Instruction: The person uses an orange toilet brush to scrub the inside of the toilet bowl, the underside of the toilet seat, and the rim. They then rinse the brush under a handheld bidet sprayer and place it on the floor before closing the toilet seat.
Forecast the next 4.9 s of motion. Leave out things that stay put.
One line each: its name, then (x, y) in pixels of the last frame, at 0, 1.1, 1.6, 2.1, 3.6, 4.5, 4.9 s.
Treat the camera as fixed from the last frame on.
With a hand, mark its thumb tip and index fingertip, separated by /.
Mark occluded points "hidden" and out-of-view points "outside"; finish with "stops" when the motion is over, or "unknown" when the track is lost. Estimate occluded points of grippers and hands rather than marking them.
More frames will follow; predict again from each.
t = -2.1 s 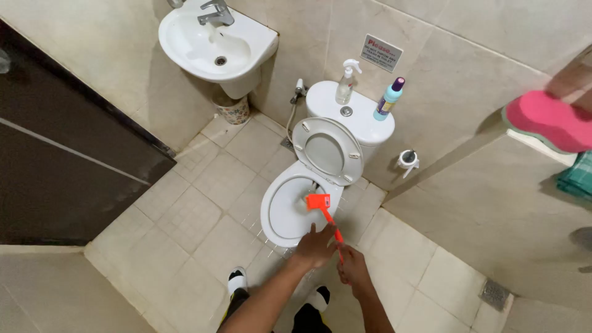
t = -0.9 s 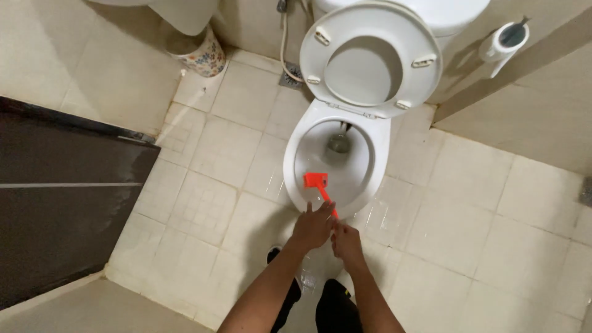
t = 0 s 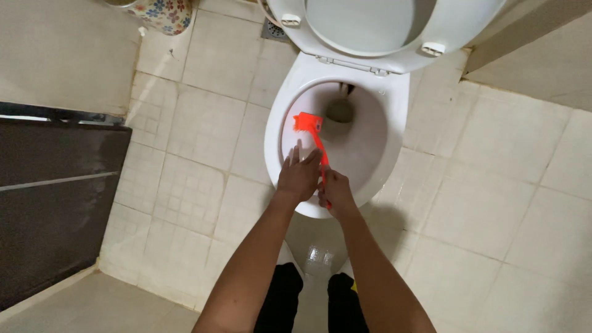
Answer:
orange toilet brush: (321, 150) (336, 183) (330, 165) (366, 207) (336, 188) (333, 195) (331, 196)
left hand: (318, 176)/(320, 153) (341, 201)/(342, 182) (335, 182)/(335, 162) (361, 223)/(367, 197) (337, 206)/(342, 183) (335, 209)/(337, 190) (332, 210)/(334, 189)
right hand: (327, 167)/(318, 176) (349, 202)/(345, 215) (345, 182)/(346, 184) (373, 231)/(374, 210) (350, 204)/(351, 191) (343, 220)/(350, 193) (345, 222)/(340, 199)

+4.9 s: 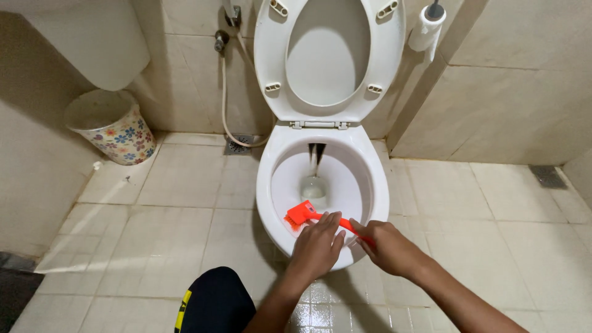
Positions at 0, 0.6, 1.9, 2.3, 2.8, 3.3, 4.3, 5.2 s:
orange toilet brush: (337, 220) (347, 220) (350, 223) (330, 214) (330, 217) (354, 220) (323, 212) (322, 213)
left hand: (343, 234)/(337, 214) (353, 233)/(349, 214) (358, 235)/(350, 221) (337, 220)/(330, 212) (336, 222)/(330, 215) (355, 230)/(352, 214) (326, 218)/(322, 213) (325, 213)/(321, 212)
right hand: (360, 241)/(346, 220) (373, 236)/(362, 220) (373, 237)/(360, 222) (346, 235)/(341, 216) (349, 233)/(341, 216) (377, 236)/(362, 219) (333, 231)/(331, 216) (331, 227)/(329, 210)

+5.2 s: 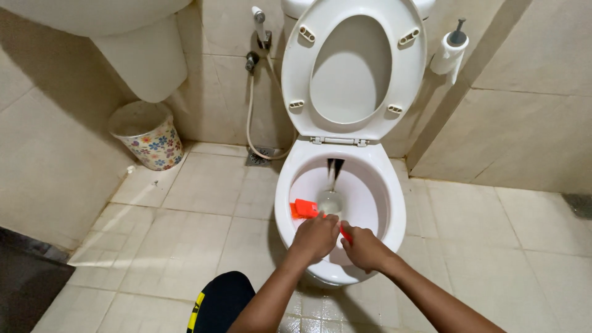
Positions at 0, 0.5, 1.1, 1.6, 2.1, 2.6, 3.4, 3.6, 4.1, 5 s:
orange toilet brush: (335, 225) (327, 225) (322, 204) (343, 218) (374, 228) (352, 228) (345, 222) (361, 225) (352, 219) (328, 204)
left hand: (337, 225)/(334, 223) (331, 225)/(327, 227) (327, 209)/(322, 207) (343, 222)/(340, 216) (375, 236)/(372, 228) (352, 232)/(346, 226) (348, 229)/(341, 224) (362, 229)/(356, 230) (355, 224)/(347, 224) (328, 207)/(324, 201)
right hand: (343, 238)/(342, 222) (333, 241)/(334, 225) (325, 216)/(326, 210) (354, 235)/(347, 217) (400, 244)/(383, 225) (373, 246)/(357, 223) (363, 242)/(353, 222) (379, 243)/(368, 226) (365, 235)/(358, 217) (332, 217)/(332, 207)

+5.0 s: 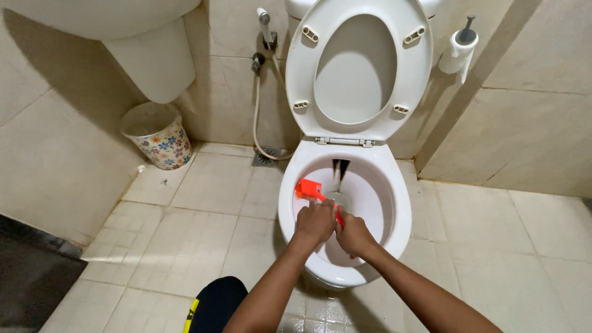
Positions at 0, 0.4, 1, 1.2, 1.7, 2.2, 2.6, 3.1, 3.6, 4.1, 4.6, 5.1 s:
orange toilet brush: (333, 207) (331, 201) (333, 197) (334, 197) (335, 202) (350, 231) (381, 233) (394, 221) (390, 203) (382, 197) (406, 210) (397, 221)
left hand: (333, 210)/(329, 204) (333, 205)/(329, 199) (334, 202)/(331, 196) (337, 200)/(333, 197) (337, 205)/(334, 200) (349, 238)/(346, 227) (377, 247)/(376, 227) (387, 238)/(388, 215) (386, 223)/(381, 199) (376, 218)/(372, 193) (398, 228)/(395, 204) (392, 239)/(391, 217)
right hand: (336, 221)/(337, 210) (333, 211)/(337, 201) (332, 203)/(332, 199) (333, 200)/(334, 196) (334, 204)/(335, 207) (365, 250)/(355, 226) (402, 249)/(388, 230) (407, 234)/(401, 222) (406, 215)/(412, 211) (397, 209)/(406, 208) (420, 220)/(421, 220) (412, 226)/(414, 227)

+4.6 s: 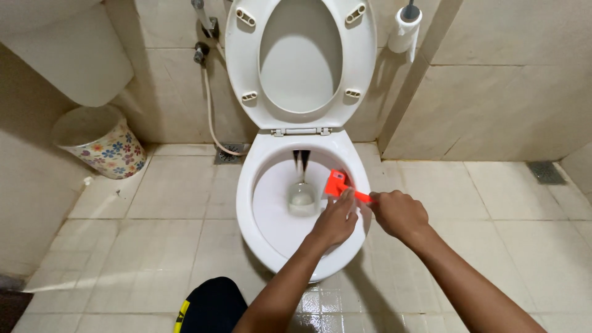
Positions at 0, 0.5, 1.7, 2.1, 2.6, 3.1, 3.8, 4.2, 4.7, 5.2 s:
orange toilet brush: (359, 195) (351, 207) (331, 220) (314, 219) (306, 218) (327, 226) (323, 220) (317, 219) (308, 214) (301, 204)
left hand: (353, 214)/(350, 190) (346, 225)/(345, 203) (331, 233)/(325, 221) (313, 230)/(310, 220) (306, 232)/(302, 217) (328, 242)/(323, 232) (330, 233)/(318, 223) (323, 228)/(311, 224) (318, 222)/(303, 213) (302, 203)/(299, 209)
right hand: (371, 204)/(373, 204) (365, 210)/(369, 211) (352, 218)/(362, 229) (334, 220)/(338, 224) (325, 221)/(330, 223) (349, 225)/(354, 230) (343, 220)/(349, 222) (333, 221)/(339, 224) (325, 218)/(330, 224) (314, 208)/(322, 221)

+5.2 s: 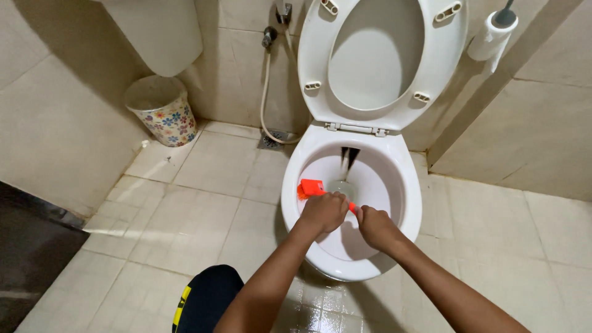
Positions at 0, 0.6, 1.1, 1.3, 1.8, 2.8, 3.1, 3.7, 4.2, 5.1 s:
orange toilet brush: (343, 201) (378, 220) (365, 222) (368, 225) (357, 227) (353, 227) (350, 225) (350, 232) (357, 231) (362, 231)
left hand: (347, 201)/(340, 206) (379, 226)/(369, 224) (370, 228)/(358, 227) (375, 232)/(360, 231) (363, 232)/(352, 230) (360, 239)/(348, 232) (358, 233)/(345, 228) (357, 239)/(344, 233) (362, 246)/(352, 226) (365, 244)/(358, 225)
right hand: (356, 208)/(362, 221) (392, 219)/(405, 232) (381, 224)/(389, 232) (386, 226)/(393, 234) (376, 232)/(380, 237) (369, 237)/(373, 244) (364, 233)/(369, 245) (366, 239)/(369, 250) (376, 237)/(381, 247) (380, 237)/(389, 250)

